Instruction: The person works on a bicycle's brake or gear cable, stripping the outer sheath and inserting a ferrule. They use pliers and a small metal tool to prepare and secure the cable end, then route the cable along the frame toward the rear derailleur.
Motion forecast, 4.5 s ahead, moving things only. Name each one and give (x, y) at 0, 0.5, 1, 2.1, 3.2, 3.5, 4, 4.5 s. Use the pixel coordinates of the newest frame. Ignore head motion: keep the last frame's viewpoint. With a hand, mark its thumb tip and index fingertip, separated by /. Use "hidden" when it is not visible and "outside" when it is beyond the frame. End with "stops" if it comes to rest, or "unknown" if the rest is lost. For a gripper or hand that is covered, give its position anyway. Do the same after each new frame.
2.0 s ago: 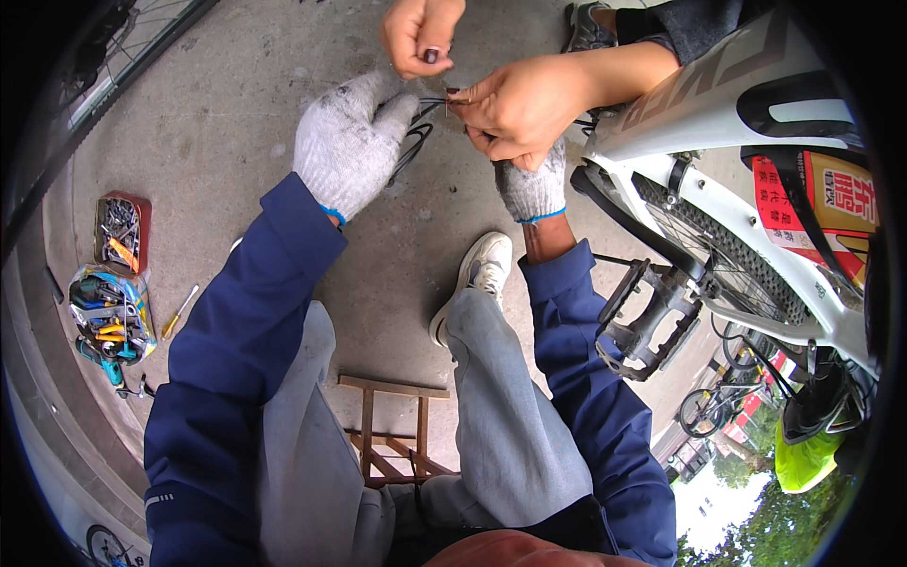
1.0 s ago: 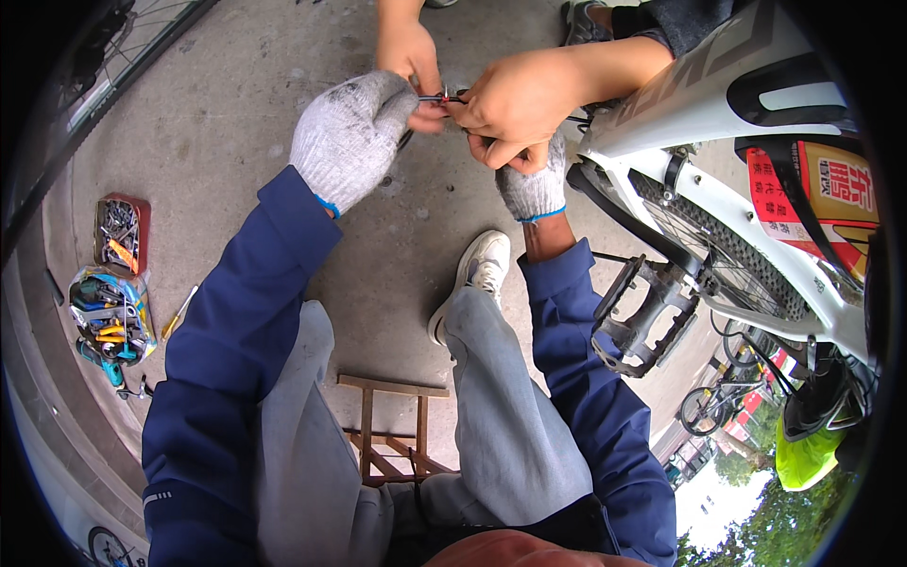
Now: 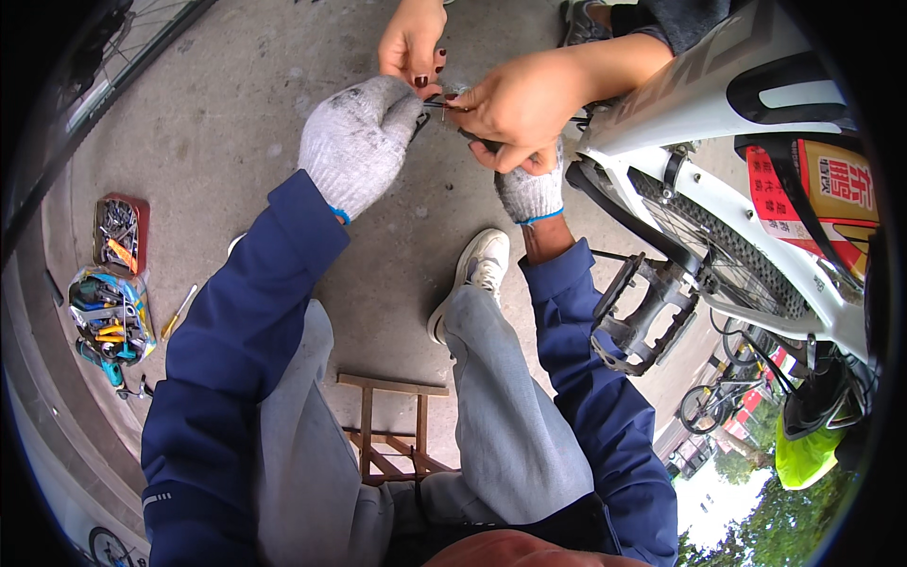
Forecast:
black brake cable with caliper: (422, 119) (424, 124) (424, 125) (422, 122) (423, 134) (420, 123) (420, 129) (431, 166)
left hand: (412, 104)/(404, 95) (413, 103)/(406, 98) (413, 99)/(408, 94) (408, 103)/(406, 89) (412, 97)/(408, 97) (412, 101)/(415, 103) (411, 109)/(403, 101) (414, 180)/(414, 170)
right hand: (485, 144)/(489, 135) (476, 149)/(488, 128) (468, 132)/(469, 121) (496, 122)/(495, 117) (475, 127)/(474, 115) (485, 131)/(483, 117) (483, 122)/(484, 102) (474, 142)/(454, 140)

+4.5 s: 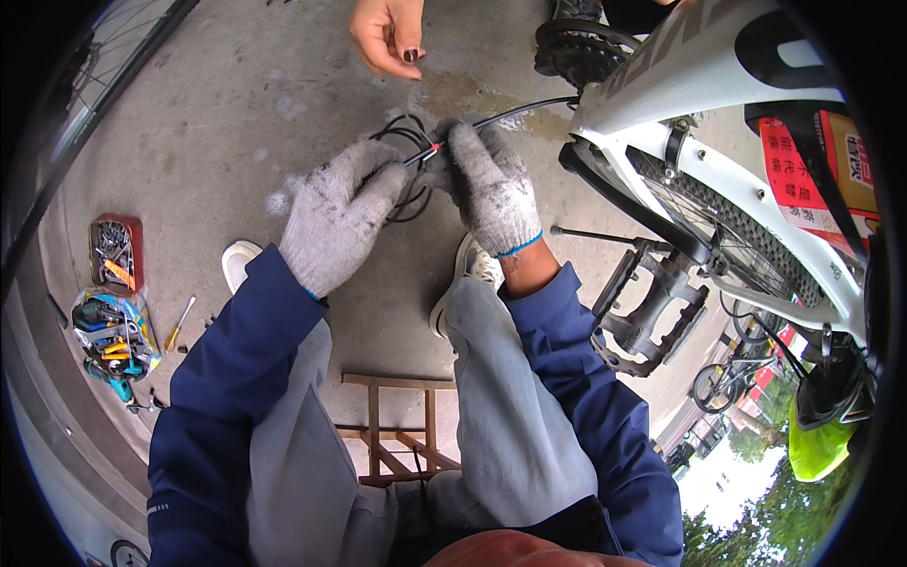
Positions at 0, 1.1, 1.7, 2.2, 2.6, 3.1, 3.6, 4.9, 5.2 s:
black brake cable with caliper: (414, 159) (425, 173) (425, 167) (425, 160) (430, 158) (427, 147) (434, 166) (424, 169) (425, 168)
left hand: (394, 175)/(395, 164) (416, 189)/(421, 193) (415, 192)/(417, 185) (411, 186)/(416, 175) (421, 190)/(426, 184) (422, 181)/(419, 178) (421, 169)/(417, 147) (410, 165)/(419, 180) (413, 181)/(418, 190)
right hand: (457, 130)/(438, 129) (462, 144)/(439, 154) (471, 138)/(449, 130) (467, 133)/(445, 125) (493, 127)/(468, 122) (488, 127)/(465, 126) (481, 135)/(461, 131) stops

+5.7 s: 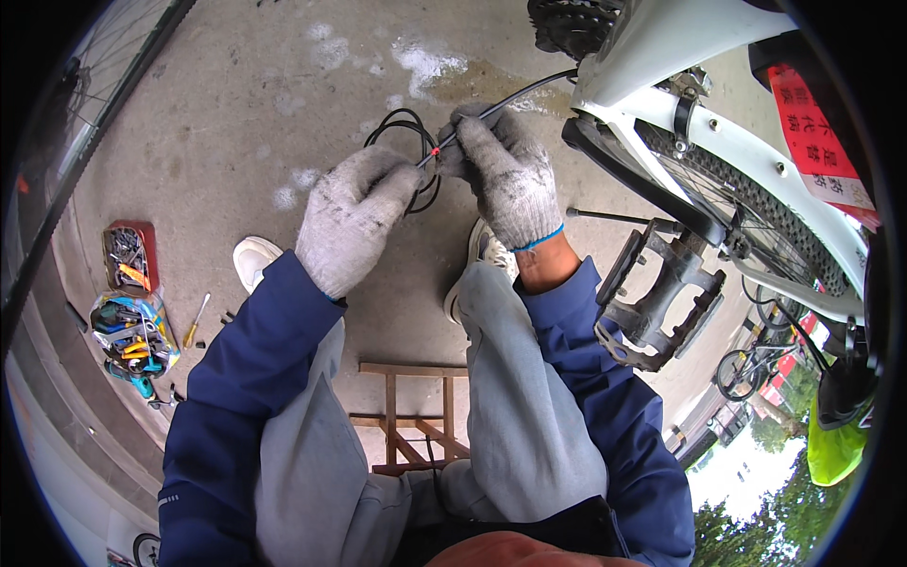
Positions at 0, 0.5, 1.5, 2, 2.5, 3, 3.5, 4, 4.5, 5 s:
black brake cable with caliper: (422, 159) (423, 157) (436, 162) (440, 159) (444, 133) (458, 121) (487, 171) (522, 165) (519, 179) (499, 208)
left hand: (408, 178)/(410, 179) (410, 184)/(411, 166) (425, 185)/(439, 186) (420, 204)/(416, 192) (428, 170)/(429, 165) (451, 133)/(446, 129) (477, 113)/(471, 100) (509, 102)/(511, 88) (535, 106)/(531, 93) (435, 177)/(436, 165)
right hand: (469, 121)/(453, 117) (466, 123)/(453, 116) (467, 152)/(446, 135) (500, 102)/(501, 94) (509, 95)/(495, 79) (518, 89)/(504, 74) (520, 85)/(503, 71) (533, 85)/(518, 65) (505, 142)/(496, 124) (529, 126)/(519, 117)

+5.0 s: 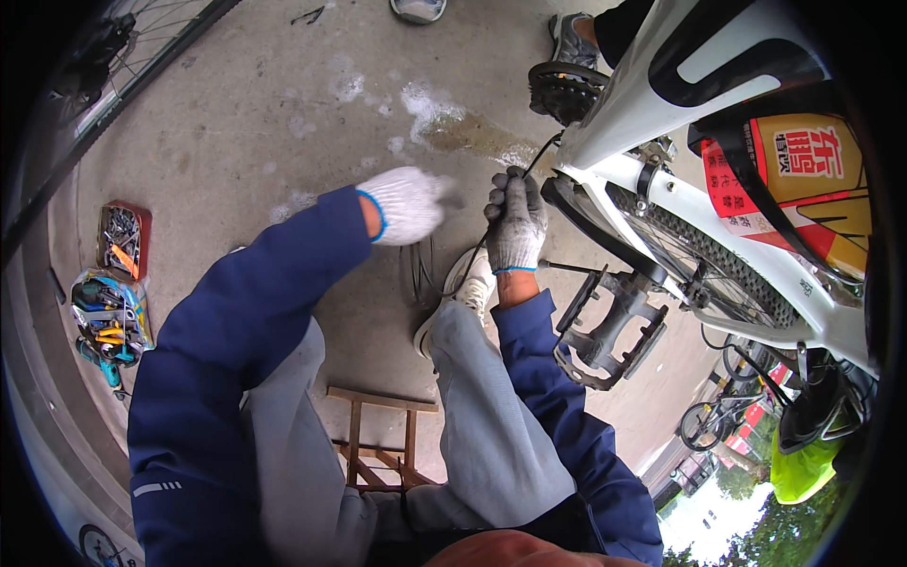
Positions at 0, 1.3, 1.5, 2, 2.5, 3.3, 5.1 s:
black brake cable with caliper: (478, 252) (471, 249) (476, 252) (442, 250) (451, 243) (430, 165) (439, 191)
left hand: (424, 218)/(426, 207) (426, 286)/(425, 269) (435, 281)/(426, 268) (407, 209)/(417, 177) (438, 274)/(436, 273) (473, 210)/(476, 200) (417, 218)/(421, 201)
right hand: (514, 180)/(506, 172) (525, 161)/(514, 152) (534, 166)/(520, 153) (531, 176)/(517, 163) (534, 156)/(523, 144) (532, 159)/(525, 144) (506, 148)/(494, 133)

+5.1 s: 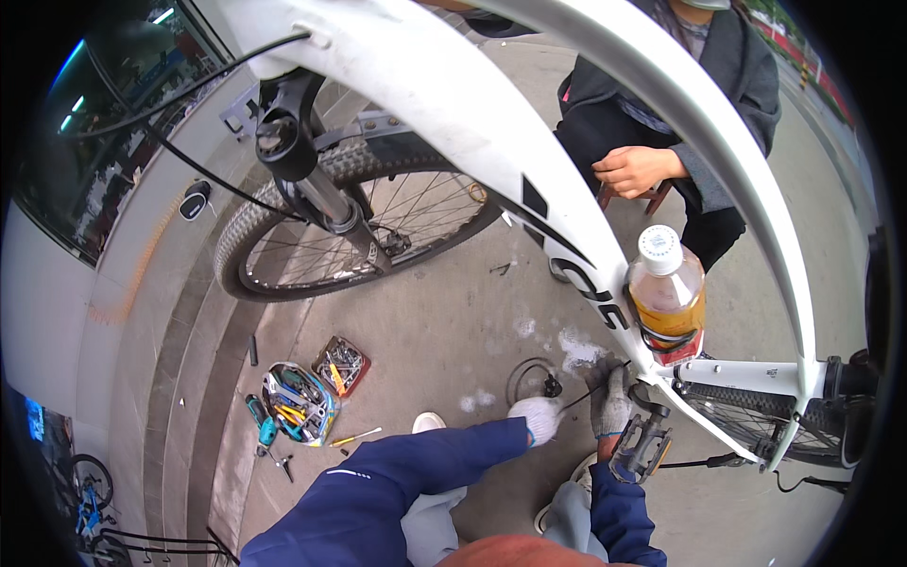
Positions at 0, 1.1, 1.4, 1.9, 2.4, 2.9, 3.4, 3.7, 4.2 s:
black brake cable with caliper: (574, 403) (549, 362) (537, 363) (540, 392) (551, 382) (524, 394) (581, 405) (591, 408) (595, 413)
left hand: (558, 420)/(562, 410) (594, 404)/(592, 394) (574, 416)/(567, 415) (575, 415)/(577, 400) (557, 429)/(561, 418) (570, 430)/(571, 421) (578, 412)/(575, 405) (582, 422)/(576, 415) (572, 425)/(569, 420)
right hand: (618, 371)/(611, 361) (617, 387)/(605, 381) (615, 381)/(604, 375) (611, 372)/(602, 364) (619, 378)/(610, 369) (603, 385)/(597, 378) (607, 379)/(601, 373) (624, 368)/(618, 361) (548, 448)/(550, 421)

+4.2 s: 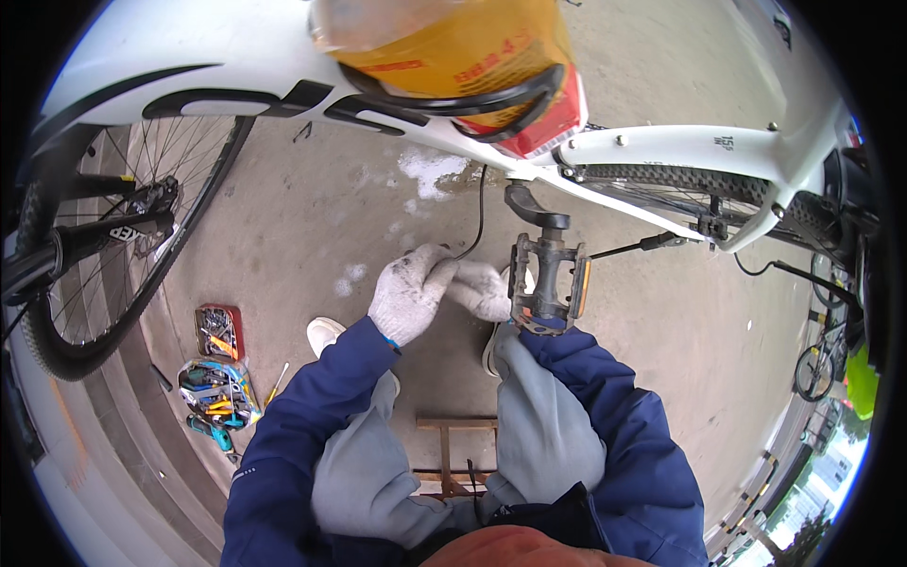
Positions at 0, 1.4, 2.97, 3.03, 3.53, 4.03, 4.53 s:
black brake cable with caliper: (476, 238) (470, 198) (498, 241) (488, 248) (434, 287) (418, 251) (437, 228)
left hand: (452, 268)/(447, 261) (511, 335)/(507, 300) (431, 421)/(433, 392) (433, 419)/(434, 391) (392, 390)/(389, 358) (286, 404)/(285, 390) (372, 438)/(372, 437)
right hand: (444, 300)/(430, 268) (500, 333)/(501, 289) (563, 251)/(566, 253) (559, 254)/(563, 253) (519, 279)/(512, 281) (494, 311)/(496, 297) (521, 264)/(515, 251)

